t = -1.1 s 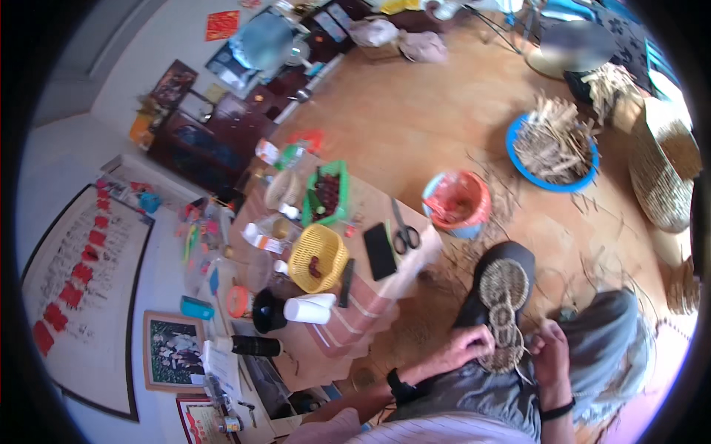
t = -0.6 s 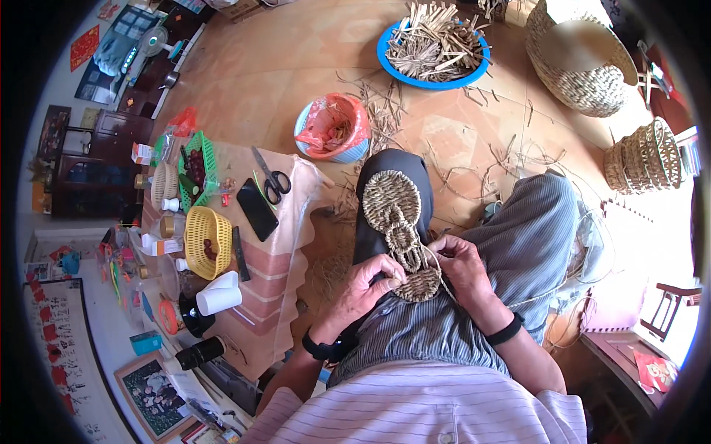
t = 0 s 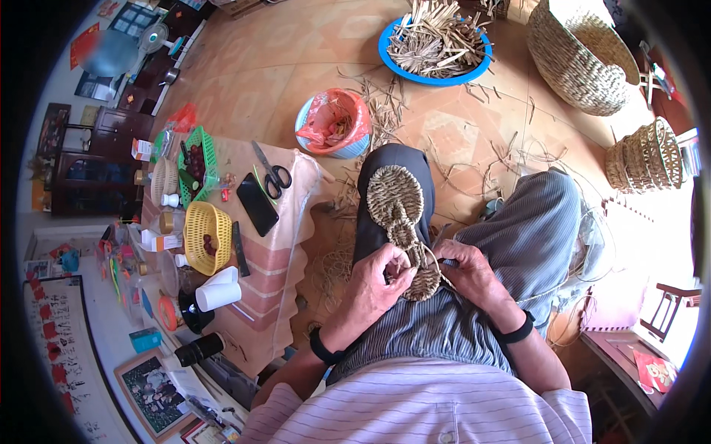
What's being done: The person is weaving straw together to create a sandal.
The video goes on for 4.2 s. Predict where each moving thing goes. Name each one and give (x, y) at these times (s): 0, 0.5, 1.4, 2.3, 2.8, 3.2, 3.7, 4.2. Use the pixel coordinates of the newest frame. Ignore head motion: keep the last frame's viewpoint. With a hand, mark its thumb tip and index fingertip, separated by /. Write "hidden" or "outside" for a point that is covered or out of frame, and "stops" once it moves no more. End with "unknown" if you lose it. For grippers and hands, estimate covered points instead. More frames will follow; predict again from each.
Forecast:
woven straw sandal: (402, 231) (401, 231) (400, 229) (416, 231) (424, 225) (435, 232) (442, 229) (435, 234)
thin straw cord: (437, 266) (437, 268) (437, 264) (415, 258) (412, 260) (445, 296) (465, 277) (447, 295)
left hand: (413, 271)/(403, 264) (413, 273)/(407, 260) (413, 271)/(407, 261) (407, 279)/(402, 273) (413, 272)/(411, 260) (426, 279)/(424, 268) (427, 274)/(426, 264) (421, 270)/(418, 261)
right hand: (432, 271)/(425, 262) (429, 272)/(423, 265) (426, 265)/(426, 257) (440, 275)/(447, 256) (431, 272)/(435, 264) (443, 287)/(437, 272) (445, 273)/(445, 266) (435, 277)/(434, 273)

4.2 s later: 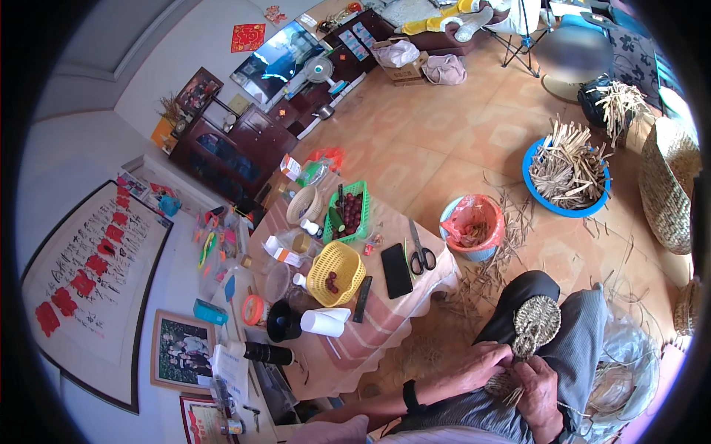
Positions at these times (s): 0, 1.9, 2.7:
thin straw cord: (515, 393) (506, 377) (503, 394)

